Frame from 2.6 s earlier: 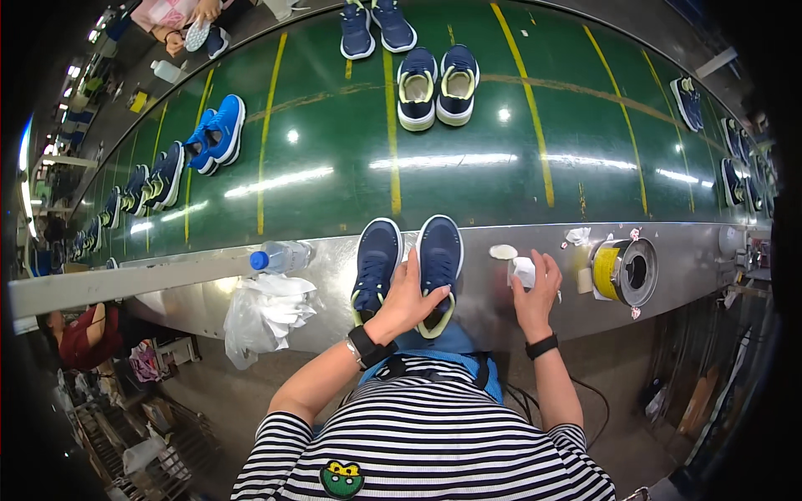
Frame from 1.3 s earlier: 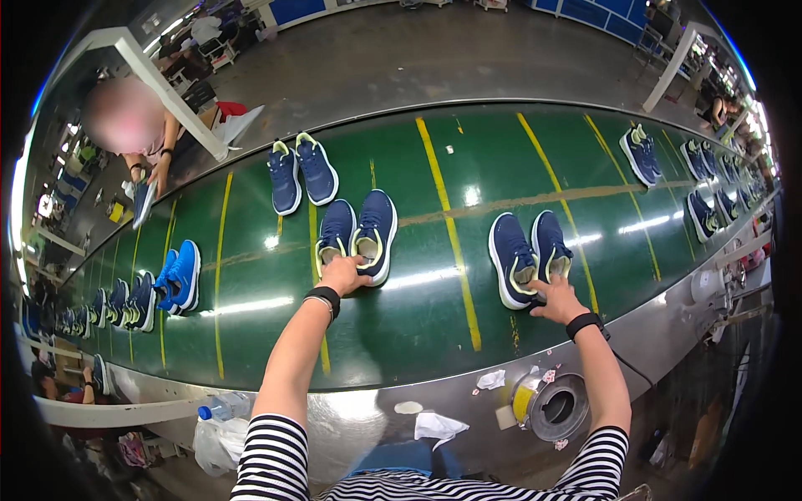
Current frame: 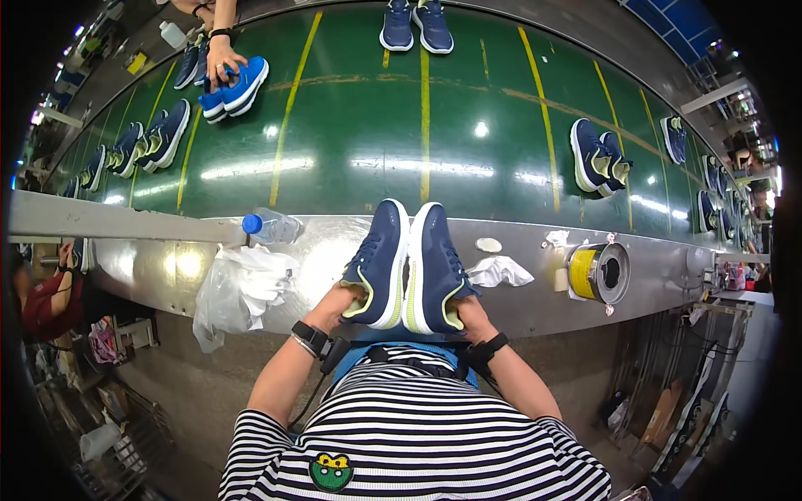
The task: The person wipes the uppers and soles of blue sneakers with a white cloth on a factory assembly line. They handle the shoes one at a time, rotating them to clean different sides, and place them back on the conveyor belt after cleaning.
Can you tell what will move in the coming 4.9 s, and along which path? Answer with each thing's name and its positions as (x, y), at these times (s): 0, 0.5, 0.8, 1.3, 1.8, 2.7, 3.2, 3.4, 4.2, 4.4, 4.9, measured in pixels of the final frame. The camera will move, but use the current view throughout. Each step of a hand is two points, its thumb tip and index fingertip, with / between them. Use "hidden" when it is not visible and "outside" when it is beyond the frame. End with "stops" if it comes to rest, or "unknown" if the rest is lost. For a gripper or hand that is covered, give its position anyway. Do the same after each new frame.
navy sneaker with white sole: (380, 266) (381, 270) (376, 268) (353, 266) (339, 266) (341, 274) (336, 278) (327, 272) (326, 262) (325, 259) (327, 266)
navy sneaker with white sole: (436, 268) (437, 270) (442, 272) (436, 275) (426, 271) (398, 262) (401, 263) (399, 255) stops
white wiping cloth: (500, 272) (500, 272) (500, 272) (500, 272) (500, 272) (500, 272) (500, 272) (500, 272) (473, 274) (479, 275) (478, 329)
left hand: (363, 294)/(370, 280) (369, 296)/(373, 278) (357, 292)/(361, 277) (340, 295)/(331, 257) (319, 296)/(307, 256) (318, 267)/(326, 265) (307, 260)/(326, 273) (299, 253)/(318, 265) (297, 266)/(305, 262) (298, 266)/(299, 259) (478, 327)/(493, 301)
right hand: (443, 302)/(436, 291) (452, 297)/(443, 290) (453, 300)/(448, 283) (453, 298)/(450, 270) (438, 298)/(448, 260) (419, 269)/(421, 249) (429, 260)/(423, 252) (426, 249)/(422, 242) (467, 273)/(476, 267) (467, 279)/(474, 278) (502, 317)/(503, 309)

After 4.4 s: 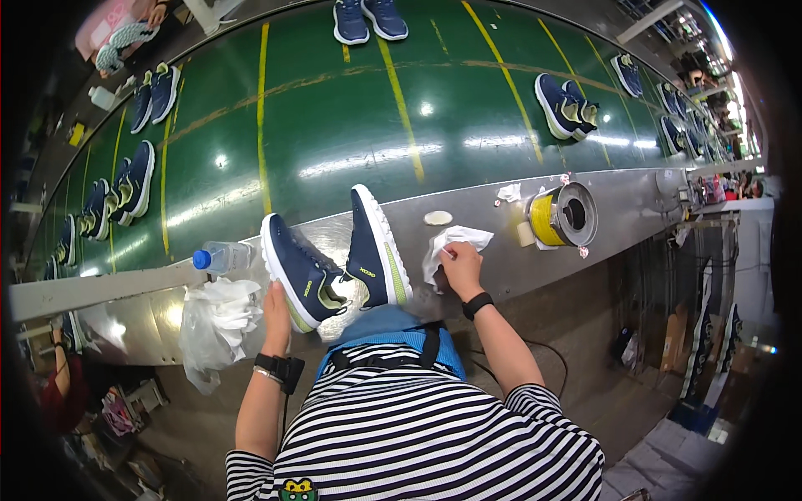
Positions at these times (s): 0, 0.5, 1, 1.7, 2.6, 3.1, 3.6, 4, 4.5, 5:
navy sneaker with white sole: (298, 271) (299, 275) (299, 275) (299, 275) (295, 267) (307, 317) (301, 323) (297, 315) (285, 322) (290, 370)
white wiping cloth: (451, 247) (460, 298) (507, 256) (549, 212) (437, 252) (340, 286) (304, 285) (317, 342) (307, 287) (304, 345)
left hand: (275, 283)/(274, 277) (458, 296)/(465, 267) (511, 263)/(511, 262) (499, 262)/(499, 251) (311, 302)/(282, 291) (294, 332)/(309, 318) (283, 330)/(307, 321) (282, 330)/(307, 321) (256, 318)/(284, 318) (284, 328)/(293, 345)
right hand: (440, 254)/(447, 251) (480, 280)/(478, 272) (523, 256)/(525, 245) (557, 215)/(556, 210) (523, 218)/(522, 212) (318, 289)/(316, 281) (290, 297)/(293, 289) (296, 343)/(295, 337) (281, 298)/(282, 293) (287, 354)/(278, 350)

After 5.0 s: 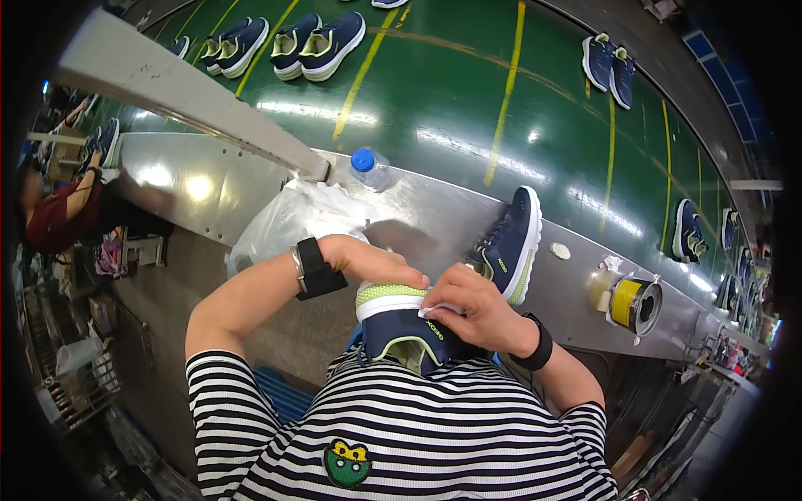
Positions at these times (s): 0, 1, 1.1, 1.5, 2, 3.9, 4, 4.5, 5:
navy sneaker with white sole: (403, 326) (409, 333) (415, 330) (419, 334) (420, 336) (430, 282) (430, 282) (431, 283) (431, 262)
white wiping cloth: (439, 309) (404, 319) (424, 318) (448, 293) (441, 325) (467, 268) (470, 265) (469, 255) (506, 286)
left hand: (427, 282)/(405, 298) (435, 301)/(434, 303) (428, 303)/(427, 304) (438, 301)/(420, 309) (442, 300)/(414, 316) (433, 288)/(428, 217) (430, 283)/(419, 211) (410, 242)/(420, 207) (412, 234)/(420, 202)
right hand: (431, 313)/(426, 305) (416, 319)/(402, 314) (430, 320)/(417, 315) (445, 315)/(431, 310) (450, 323)/(436, 324) (453, 269)/(456, 260) (456, 263)/(459, 256) (465, 249)/(465, 238) (504, 280)/(506, 272)

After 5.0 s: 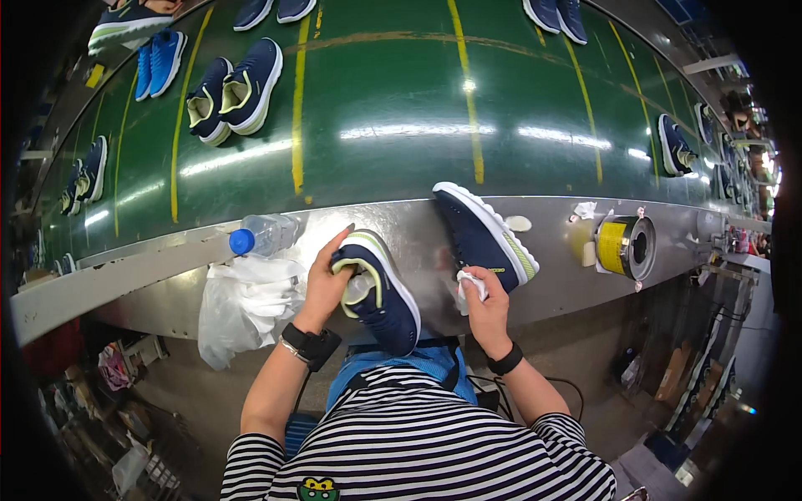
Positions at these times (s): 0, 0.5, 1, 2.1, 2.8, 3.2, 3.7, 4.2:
navy sneaker with white sole: (380, 293) (381, 296) (369, 296) (364, 296) stops
white wiping cloth: (470, 289) (404, 285) (383, 279) (374, 264) (367, 275) (376, 275) (373, 270) (382, 263)
left hand: (352, 268)/(347, 232) (382, 286)/(365, 258) (358, 302)/(343, 269) (357, 305)/(344, 273) stops
right hand: (465, 284)/(465, 274) (397, 270)/(394, 261) (372, 274)/(374, 261) (367, 273)/(371, 264) (369, 278)/(366, 269) (365, 272)/(368, 267) (363, 270)/(366, 267) (369, 255)/(370, 251)

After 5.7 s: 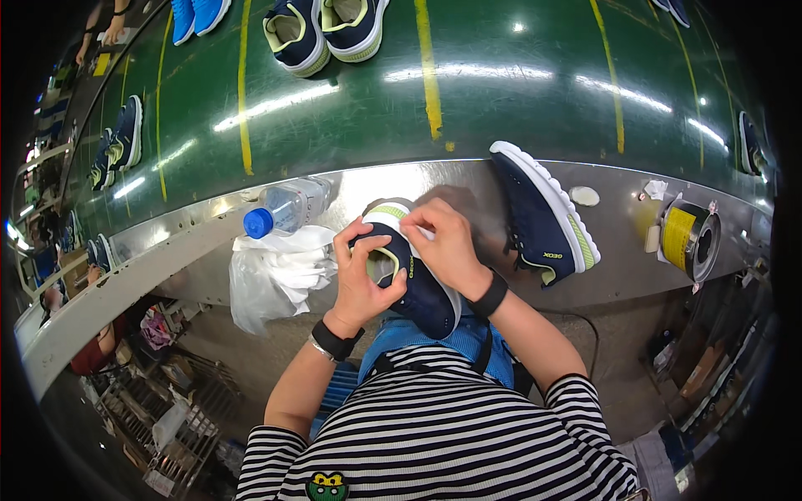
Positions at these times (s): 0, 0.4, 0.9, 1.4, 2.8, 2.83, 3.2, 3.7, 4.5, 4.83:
navy sneaker with white sole: (412, 271) (415, 266) (425, 270) (425, 290) (427, 222) (429, 223) (438, 221) (435, 235) (485, 264) (674, 86)
navy sneaker with white sole: (544, 215) (544, 215) (544, 215) (544, 215) (540, 216) (540, 218) (540, 224) (542, 241) (542, 217) (706, 86)
white wiping cloth: (422, 233) (422, 235) (420, 230) (580, 299) (608, 258) stops
left hand: (398, 272)/(384, 240) (398, 271)/(385, 239) (394, 268)/(383, 237) (396, 262)/(384, 231) (402, 258)/(404, 242) (402, 259)/(404, 243) (401, 265)/(400, 252) (393, 270)/(388, 252) (431, 243)/(431, 229) (400, 88)/(396, 38)
right hand: (411, 232)/(410, 227) (408, 234)/(409, 228) (412, 228)/(411, 224) (606, 258)/(605, 251) (577, 233)/(546, 209) (577, 233)/(545, 210) (575, 251)/(545, 231) (562, 287)/(536, 220) (497, 298)/(500, 265) (661, 148)/(667, 120)

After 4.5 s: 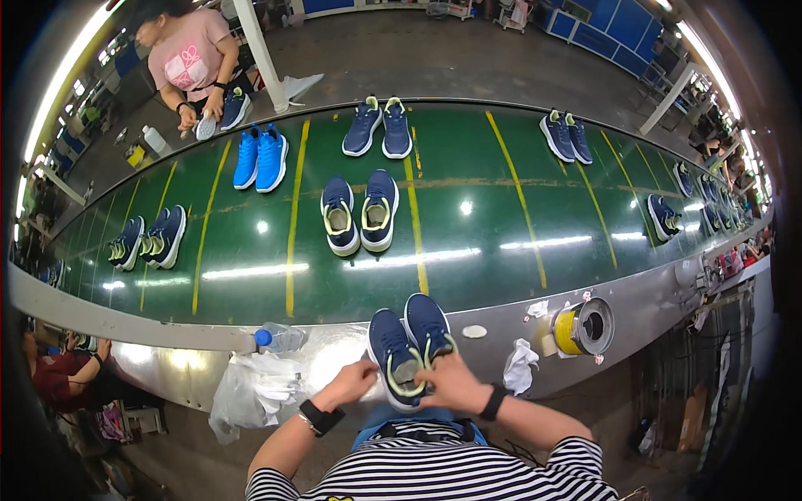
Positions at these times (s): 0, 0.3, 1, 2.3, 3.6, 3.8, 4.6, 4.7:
navy sneaker with white sole: (395, 357) (488, 258) (549, 229) (565, 217) stops
navy sneaker with white sole: (430, 336) (526, 233) (575, 219) (588, 219) stops
navy sneaker with white sole: (340, 215) (340, 215) (342, 237) (348, 366) (345, 370) (345, 371) (328, 387) (328, 386)
navy sneaker with white sole: (380, 210) (380, 210) (383, 237) (399, 360) (401, 361) (403, 362) (387, 374) (387, 374)
white wiping cloth: (520, 366) (520, 366) (520, 366) (520, 366) (520, 366) (520, 366) (492, 368) (493, 372)
left hand: (374, 373)/(375, 366) (355, 275)/(355, 244) (370, 297)/(360, 284) (342, 391)/(348, 377) (338, 384)/(343, 374) (338, 387)/(343, 377) (321, 407)/(310, 385) (319, 409)/(309, 385)
right hand: (420, 401)/(420, 380) (517, 278)/(523, 257) (556, 260)/(560, 236) (421, 380)/(412, 372) (424, 377)/(418, 370) (427, 376)/(420, 369) (483, 366)/(490, 353) (496, 361)/(501, 351)

